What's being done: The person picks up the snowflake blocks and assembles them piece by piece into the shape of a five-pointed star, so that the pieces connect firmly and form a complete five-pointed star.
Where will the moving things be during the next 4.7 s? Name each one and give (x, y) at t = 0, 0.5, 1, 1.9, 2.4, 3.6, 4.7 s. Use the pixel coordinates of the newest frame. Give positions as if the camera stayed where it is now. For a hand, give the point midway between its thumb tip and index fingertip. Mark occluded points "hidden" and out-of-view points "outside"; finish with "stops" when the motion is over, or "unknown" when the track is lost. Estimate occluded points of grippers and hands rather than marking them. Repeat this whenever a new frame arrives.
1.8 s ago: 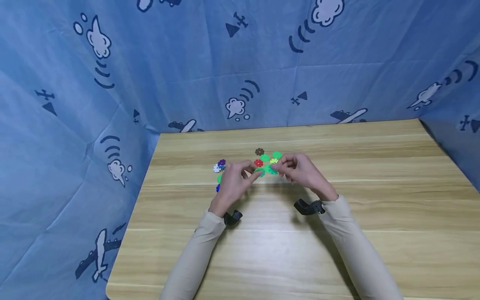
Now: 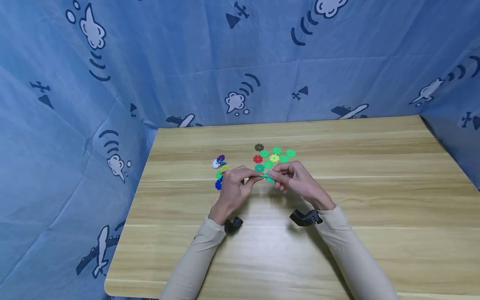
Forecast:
light green snowflake disc: (263, 176) (260, 171) (250, 166) (249, 165) (252, 167) (260, 175) (260, 178)
teal snowflake disc: (270, 178) (268, 172) (258, 168) (257, 168) (259, 168) (266, 177) (267, 181)
light green snowflake disc: (283, 158) (284, 158) (284, 158) (287, 164) (288, 164) (266, 174) (266, 178)
left hand: (271, 176) (268, 173) (260, 169) (258, 169) (261, 170) (267, 176) (269, 181)
right hand: (277, 177) (284, 167) (292, 159) (296, 165) (295, 167) (279, 177) (279, 181)

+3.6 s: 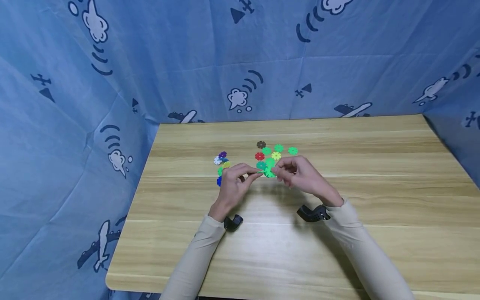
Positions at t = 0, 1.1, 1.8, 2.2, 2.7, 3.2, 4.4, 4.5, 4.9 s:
light green snowflake disc: (263, 172) (263, 176) (253, 175) (207, 174) (205, 180) hidden (206, 183) stops
teal snowflake disc: (269, 175) (270, 179) (262, 178) (213, 177) (211, 180) hidden (212, 181) stops
light green snowflake disc: (269, 172) (269, 176) (259, 174) (213, 173) (210, 176) hidden (210, 177) stops
light green snowflake disc: (293, 151) (293, 151) (293, 151) (293, 151) (293, 151) (293, 151) (295, 169) stops
left hand: (270, 173) (271, 179) (260, 178) (219, 175) (212, 179) (235, 169) (271, 167) (271, 168) (274, 175)
right hand: (282, 175) (282, 179) (284, 172) (300, 160) (306, 152) (301, 152) (306, 170) (305, 170) (301, 172)

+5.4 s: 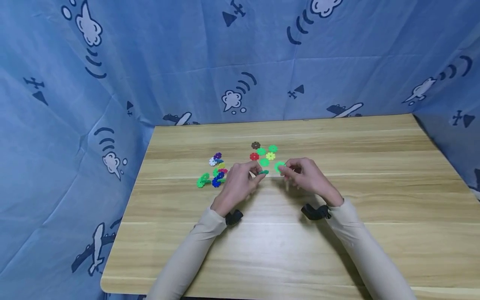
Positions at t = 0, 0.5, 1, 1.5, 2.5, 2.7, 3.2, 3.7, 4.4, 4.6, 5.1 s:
light green snowflake disc: (279, 167) (271, 175) (269, 179) (268, 182) (268, 186) (268, 188) (266, 179) (265, 179) (262, 178) (262, 179) (267, 183)
teal snowflake disc: (264, 172) (262, 176) (260, 180) (259, 182) (261, 187) (261, 189) (258, 181) (256, 180) (254, 177) (255, 178) (258, 181)
light green snowflake disc: (273, 148) (273, 148) (273, 148) (273, 148) (273, 148) (273, 148) (273, 148) (274, 148) (278, 156) (277, 165) (267, 179)
left hand: (272, 176) (270, 178) (268, 182) (268, 182) (269, 188) (270, 189) (267, 184) (265, 183) (263, 182) (263, 182) (266, 183)
right hand: (289, 173) (283, 180) (282, 184) (280, 186) (279, 192) (280, 193) (281, 162) (282, 147) (288, 155) (284, 164) (277, 180)

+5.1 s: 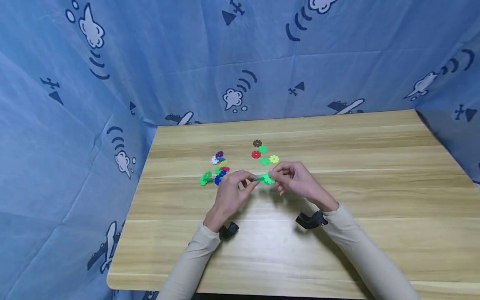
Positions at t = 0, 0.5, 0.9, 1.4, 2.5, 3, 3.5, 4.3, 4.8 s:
light green snowflake disc: (268, 180) (266, 183) (267, 186) (265, 179) (259, 174) (259, 177) (260, 178) stops
teal snowflake disc: (259, 178) (259, 182) (259, 185) (257, 178) (250, 172) (252, 173) stops
light green snowflake disc: (268, 177) (266, 181) (266, 183) (266, 175) (259, 170) (260, 172) (260, 174) stops
yellow snowflake disc: (274, 159) (274, 159) (274, 159) (274, 159) (271, 163) (268, 169) (268, 170) (267, 173) (264, 175)
right hand: (278, 177) (275, 181) (274, 183) (278, 165) (284, 163) (280, 171) (281, 173) (279, 176) (277, 178)

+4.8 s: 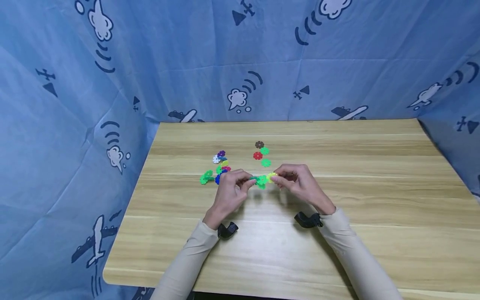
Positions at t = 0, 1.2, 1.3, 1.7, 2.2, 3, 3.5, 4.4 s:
light green snowflake disc: (261, 183) (260, 182) (258, 181) (252, 185) (222, 165) (225, 169) (229, 170) (234, 172)
teal snowflake disc: (254, 178) (253, 177) (250, 176) (235, 172) (216, 166) (219, 172) (222, 173) (227, 176)
light green snowflake disc: (263, 179) (261, 177) (260, 177) (253, 180) (219, 161) (223, 165) (227, 166) (231, 169)
yellow snowflake disc: (271, 178) (268, 175) (266, 175) (258, 176) (220, 152) (225, 157) (229, 159) (233, 160)
blue and green snowflake assembly: (218, 178) (218, 178) (218, 178) (218, 178) (218, 178) (234, 188) (247, 183) (260, 177)
left hand: (264, 181) (263, 176) (265, 174) (261, 174) (226, 154) (231, 158) (235, 159) (239, 161)
right hand: (280, 181) (277, 178) (277, 178) (269, 178) (245, 174) (241, 188) (253, 177) (264, 174)

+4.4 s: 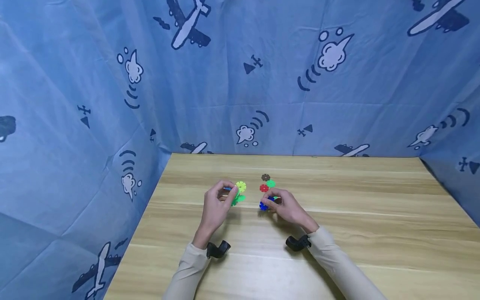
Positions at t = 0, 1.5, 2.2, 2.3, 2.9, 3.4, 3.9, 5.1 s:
light green snowflake disc: (241, 198) (247, 209) (251, 212) (251, 212) (251, 218) (251, 218) (251, 217) hidden
teal snowflake disc: (235, 202) hidden hidden hidden (242, 212) (241, 213) (241, 212) (242, 209)
light green snowflake disc: (239, 195) (245, 205) hidden hidden hidden hidden hidden hidden
yellow snowflake disc: (241, 187) (250, 196) (256, 201) (257, 202) (259, 207) stops
blue and green snowflake assembly: (265, 204) (267, 187) (263, 187) (264, 188) (266, 196) stops
left hand: (246, 188) (257, 196) (262, 200) (263, 201) stops
right hand: (270, 202) (272, 188) (268, 189) (269, 190) (271, 197) (270, 202) stops

